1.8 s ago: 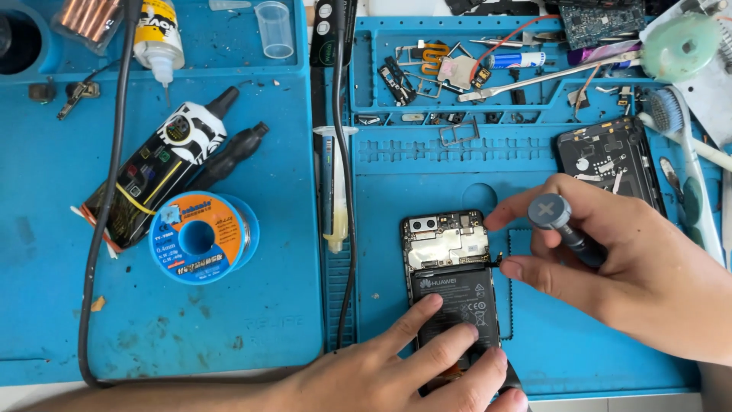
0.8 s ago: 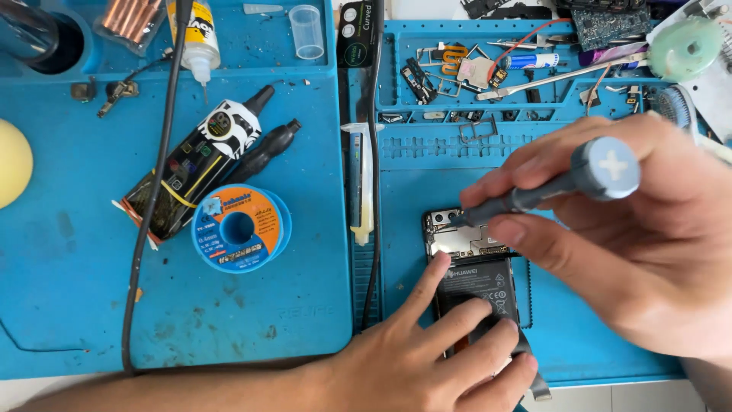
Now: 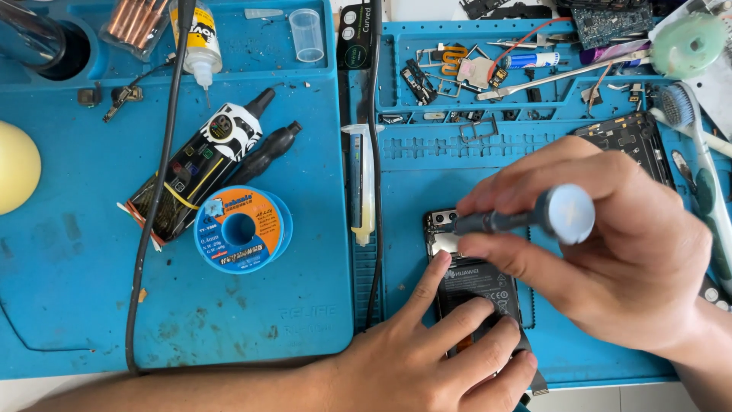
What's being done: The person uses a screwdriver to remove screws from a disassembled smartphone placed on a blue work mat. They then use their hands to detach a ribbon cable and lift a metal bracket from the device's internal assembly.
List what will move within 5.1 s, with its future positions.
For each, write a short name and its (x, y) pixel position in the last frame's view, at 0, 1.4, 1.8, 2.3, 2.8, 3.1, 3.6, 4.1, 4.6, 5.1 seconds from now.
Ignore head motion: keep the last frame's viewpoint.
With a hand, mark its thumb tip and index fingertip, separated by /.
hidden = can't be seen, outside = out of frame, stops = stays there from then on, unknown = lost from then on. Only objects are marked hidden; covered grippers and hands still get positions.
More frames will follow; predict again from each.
gray precision screwdriver: (506, 220) (475, 230) (475, 221) (471, 236) (466, 224) (459, 239) (474, 218) (471, 229) (501, 219) (615, 118)
left hand: (515, 359)/(518, 356) (517, 362)/(517, 354) (513, 356)/(519, 353) (515, 357)/(516, 353) (516, 359)/(522, 352) (524, 361)/(522, 347) (514, 353)/(522, 351) (522, 357)/(529, 351) (526, 371)/(533, 356) (480, 255)/(469, 237)
right hand: (470, 254)/(514, 208) (505, 239)/(512, 237) (497, 232)/(510, 217) (490, 249)/(490, 242) (496, 230)/(491, 220) (465, 263)/(466, 257) (494, 227)/(513, 205) (460, 281)/(493, 229) (480, 251)/(552, 201) (581, 155)/outside

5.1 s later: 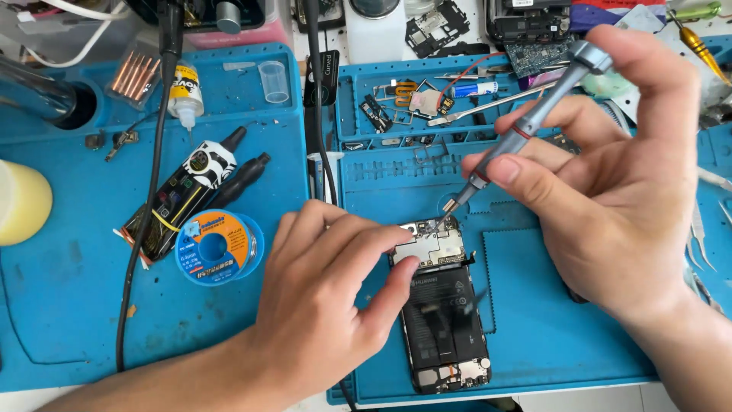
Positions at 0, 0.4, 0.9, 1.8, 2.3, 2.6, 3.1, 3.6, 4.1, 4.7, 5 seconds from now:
gray precision screwdriver: (515, 137) (506, 148) (676, 49) (550, 155) (487, 212) (484, 211) (479, 210) (481, 211) (487, 192) (483, 202) (481, 223)
phone motherboard with metal shields and dual camera: (428, 244) (428, 244) (428, 244) (428, 244) (428, 244) (426, 244) (427, 245) (426, 246) (424, 232) (419, 201) (429, 215)
left hand: (416, 260)/(406, 244) (413, 252)/(404, 255) (549, 234)/(552, 236) (453, 254)/(459, 191) (425, 276)/(414, 213) (421, 276)/(409, 225) (420, 275)/(414, 227) (411, 270)/(419, 235) (412, 244)/(424, 206) (416, 229)/(416, 199) (424, 242)/(425, 212)
right hand: (497, 170)/(601, 45) (496, 175)/(596, 56) (713, 4)/outside (566, 176)/(513, 98) (474, 247)/(430, 154) (471, 262)/(429, 154) (467, 262)/(422, 162) (456, 236)/(426, 165) (472, 214)/(447, 138) (479, 217)/(468, 193) (473, 233)/(476, 204)

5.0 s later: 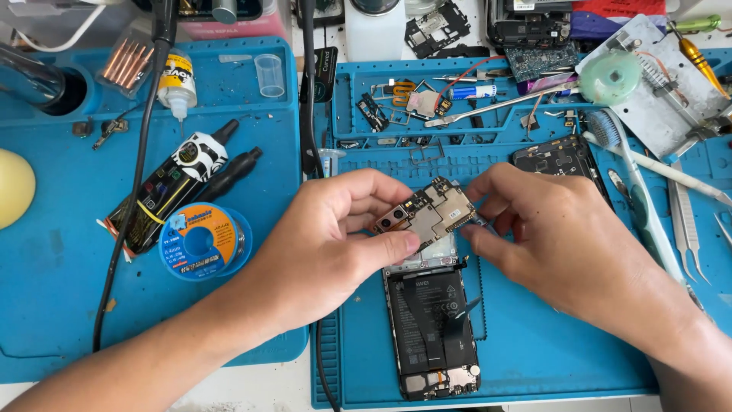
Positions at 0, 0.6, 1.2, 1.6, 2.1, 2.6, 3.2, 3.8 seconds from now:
gray precision screwdriver: (480, 227) (494, 256) stops
phone motherboard with metal shields and dual camera: (428, 215) (430, 219) (447, 203) (448, 201) (450, 202) (455, 211) (453, 211) (453, 218)
left hand: (422, 243)/(425, 213) (423, 244)/(431, 211) (417, 238)/(428, 177) (417, 231)/(432, 184) (420, 233)/(431, 189) (390, 216)/(423, 177) (424, 236)/(430, 184) (291, 38)/outside
right hand: (472, 237)/(476, 207) (497, 210)/(487, 194) (495, 210)/(479, 153) (493, 211)/(479, 168) (491, 212)/(480, 179) (501, 213)/(496, 207) (514, 203)/(496, 188) (488, 222)/(478, 167)

